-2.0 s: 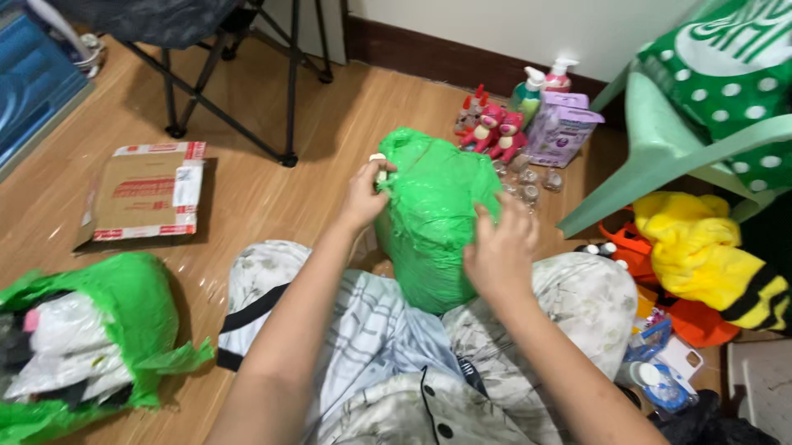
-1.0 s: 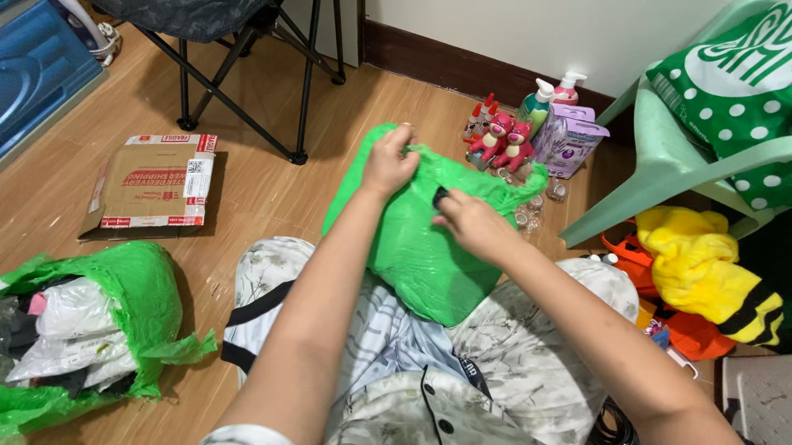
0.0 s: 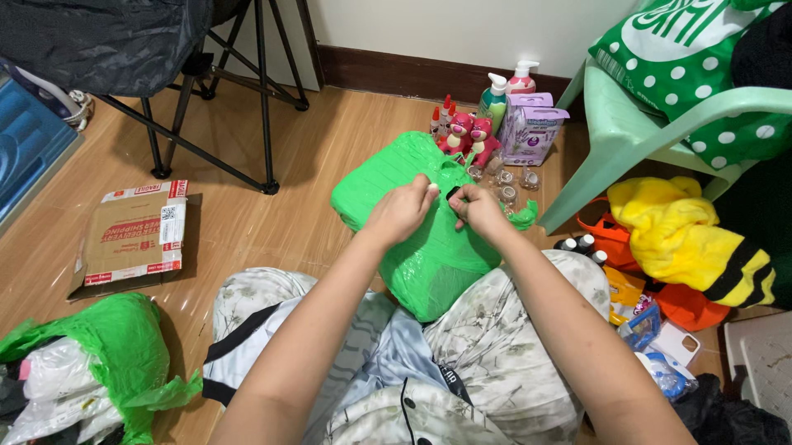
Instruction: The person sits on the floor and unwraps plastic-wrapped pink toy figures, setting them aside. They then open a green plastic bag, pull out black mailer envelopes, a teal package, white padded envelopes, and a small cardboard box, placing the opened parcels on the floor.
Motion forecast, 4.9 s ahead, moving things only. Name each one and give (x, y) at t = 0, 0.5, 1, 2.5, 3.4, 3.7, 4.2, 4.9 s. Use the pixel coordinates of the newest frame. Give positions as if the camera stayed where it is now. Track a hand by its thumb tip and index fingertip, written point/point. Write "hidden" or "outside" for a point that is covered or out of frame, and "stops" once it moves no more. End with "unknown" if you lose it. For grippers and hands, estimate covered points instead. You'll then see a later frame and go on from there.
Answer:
small white cutter: (432, 188) hidden hidden hidden hidden (390, 179) (370, 179) hidden
left hand: (437, 189)/(422, 190) (449, 187)/(439, 182) (442, 197)/(437, 192) (421, 190)/(420, 177) (409, 218)/(403, 211) (398, 203)/(394, 189) (385, 206)/(376, 197) (384, 228)/(389, 210)
right hand: (450, 200)/(452, 205) (460, 208)/(460, 203) (455, 213)/(459, 210) (418, 224)/(422, 219) (424, 230)/(426, 226) (414, 242)/(417, 234) (414, 241)/(422, 239) (398, 253)/(409, 243)

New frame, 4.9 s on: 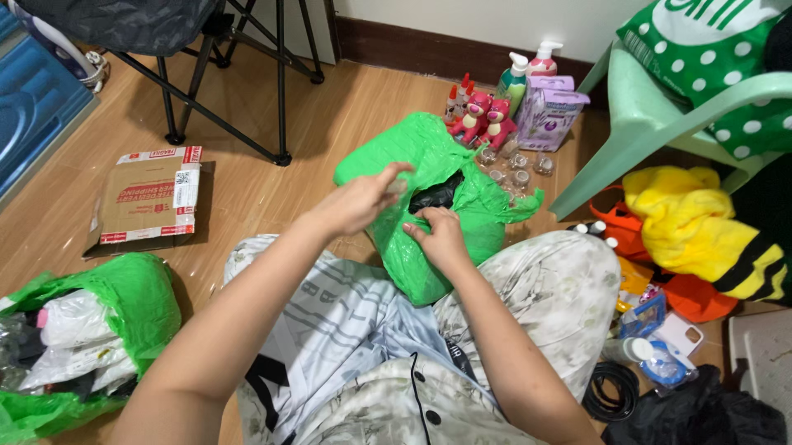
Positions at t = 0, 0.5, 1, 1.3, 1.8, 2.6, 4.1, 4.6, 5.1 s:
green plastic bag: (427, 204) (423, 208) (417, 207) (415, 211) (410, 207) (419, 201) (419, 201) (412, 202) (402, 202)
small white cutter: hidden hidden hidden hidden (364, 185) (384, 218) (369, 270) (333, 241) (361, 232)
left hand: (395, 199)/(400, 182) (401, 221)/(393, 214) (392, 226)/(386, 217) (366, 219)/(372, 202) (376, 207)/(371, 196) (383, 226)/(379, 208) (375, 275)/(362, 271) (334, 245)/(327, 251) (362, 239)/(353, 236)
right hand: (406, 228)/(418, 219) (403, 236)/(417, 226) (404, 243)/(418, 235) (395, 247)/(408, 234) (375, 245)/(392, 238) (404, 222)/(406, 205) (382, 266)/(396, 239) (378, 247)/(396, 223) (378, 257)/(388, 240)

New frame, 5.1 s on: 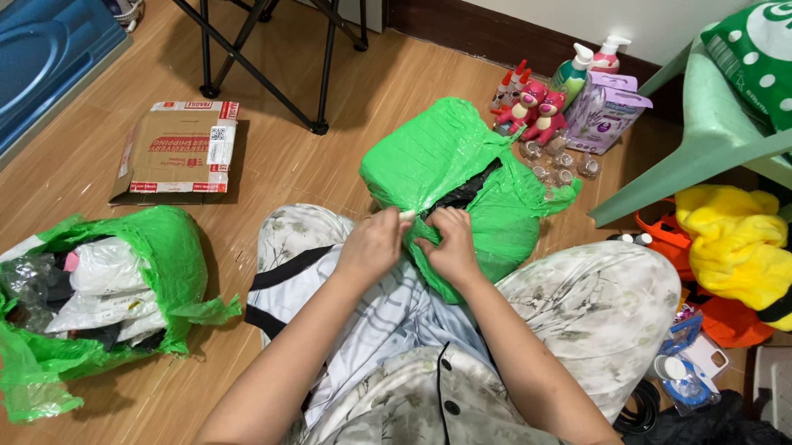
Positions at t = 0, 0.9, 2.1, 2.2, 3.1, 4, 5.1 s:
green plastic bag: (455, 192) (443, 197) (473, 200) (479, 202) (444, 207) (450, 199) (461, 222)
small white cutter: (405, 216) (394, 239) (432, 133) (434, 138) (462, 144) (450, 206) (407, 115)
left hand: (406, 224)/(396, 220) (402, 245)/(387, 242) (435, 140)/(421, 138) (440, 141)/(424, 141) (462, 149)/(449, 148) (456, 211)/(433, 210) (403, 116)/(405, 126)
right hand: (417, 244)/(431, 228) (422, 251)/(443, 238) (474, 312)/(478, 304) (478, 306)/(489, 301) (491, 166)/(497, 155) (486, 227)/(482, 218) (494, 216)/(519, 208)

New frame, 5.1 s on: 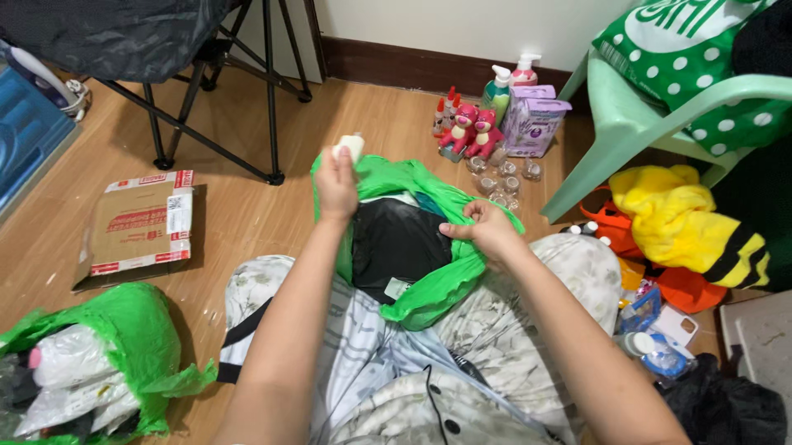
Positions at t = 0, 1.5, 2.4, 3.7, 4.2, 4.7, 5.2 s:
green plastic bag: (415, 237) (471, 186) (433, 186) (408, 177) (405, 176) (400, 162) (388, 201)
small white cutter: (349, 148) (327, 221) (359, 225) (390, 232) (372, 198) (332, 145) (343, 138)
left hand: (345, 150)/(350, 158) (315, 219)/(328, 217) (363, 227)/(362, 227) (404, 233)/(384, 230) (370, 208)/(360, 197) (331, 156)/(327, 146) (344, 155)/(343, 145)
right hand: (444, 226)/(466, 216) (438, 231)/(459, 212) (386, 244)/(391, 239) (417, 250)/(422, 243) (393, 253)/(386, 248) (385, 240)/(374, 233) (440, 208)/(437, 187)

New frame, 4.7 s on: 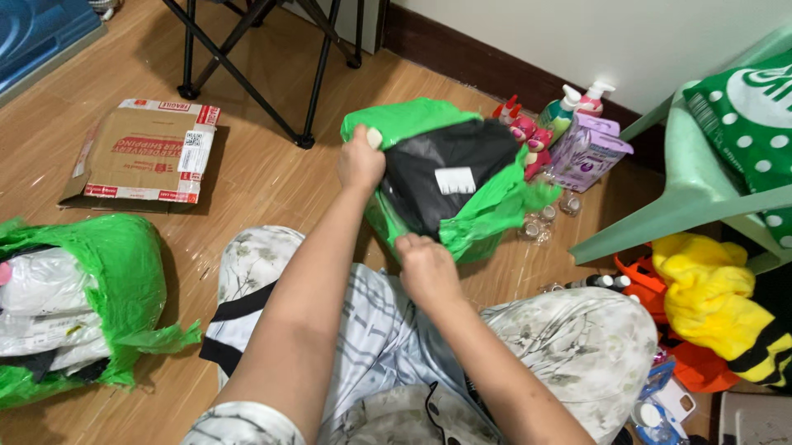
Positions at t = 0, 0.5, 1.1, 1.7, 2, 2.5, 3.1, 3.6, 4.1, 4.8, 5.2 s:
green plastic bag: (443, 177) (424, 216) (421, 212) (426, 210) (428, 220) (413, 221) (409, 211) (389, 174) (375, 192) (350, 166) (342, 161)
small white cutter: (372, 137) (391, 136) (417, 194) (435, 201) (420, 187) (399, 168) (404, 162) (320, 205) (352, 145) (314, 133) (293, 130)
black mailer envelope: (445, 173) (445, 173) (445, 173) (445, 173) (445, 173) (445, 173) (445, 173) (479, 192) (510, 217) (480, 244) (480, 244)
left hand: (369, 149)/(367, 138) (387, 155)/(388, 143) (422, 196)/(406, 189) (442, 223)/(427, 222) (396, 207)/(391, 186) (411, 189)/(401, 182) (406, 179)/(399, 180) (348, 220)/(338, 219) (376, 174)/(364, 142) (346, 165)/(325, 134) (334, 160)/(307, 130)
right hand: (411, 258)/(402, 248) (481, 241)/(483, 218) (425, 239)/(444, 230) (437, 240)/(455, 241) (434, 248)/(446, 237) (411, 265)/(408, 260) (430, 293)/(426, 290) (428, 269)/(457, 252) (543, 224)/(571, 226) (404, 225)/(427, 183) (376, 222)/(380, 182)

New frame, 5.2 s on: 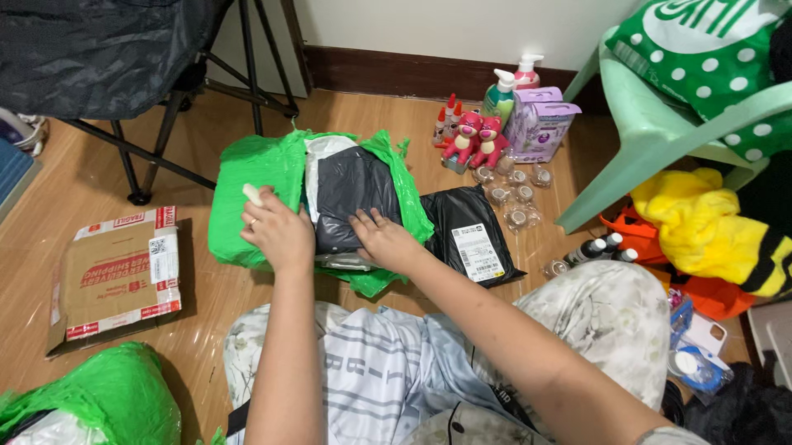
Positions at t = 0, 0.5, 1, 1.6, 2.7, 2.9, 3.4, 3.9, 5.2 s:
green plastic bag: (309, 208) (304, 212) (308, 211) (301, 211) (302, 221) (315, 218) (334, 219) (328, 213) (322, 212)
small white cutter: (252, 194) (251, 196) (246, 194) (243, 194) (216, 206) (291, 210) hidden hidden (461, 217)
dark grey mailer envelope: (353, 198) (353, 198) (357, 198) (354, 194) (538, 135) (544, 171) (553, 173) (628, 87) (477, 210)
white padded envelope: (324, 151) (324, 151) (324, 151) (320, 173) (630, 26) (679, 72) (694, 66) outside (583, 175)
left hand: (302, 209)/(265, 190) (299, 206)/(263, 189) (298, 215)/(265, 191) (287, 210)/(256, 188) (271, 218)/(240, 206) (291, 215)/(280, 197) (475, 238)/(464, 224) (455, 233)/(449, 225) (464, 226)/(454, 209)
right hand: (362, 254)/(353, 215) (347, 218)/(352, 213) (331, 254)/(328, 239) (349, 253)/(344, 238) (596, 86)/(604, 95) (594, 120)/(609, 132) (590, 110)/(610, 129) (741, 50)/(742, 72) (641, 195)/(626, 207)

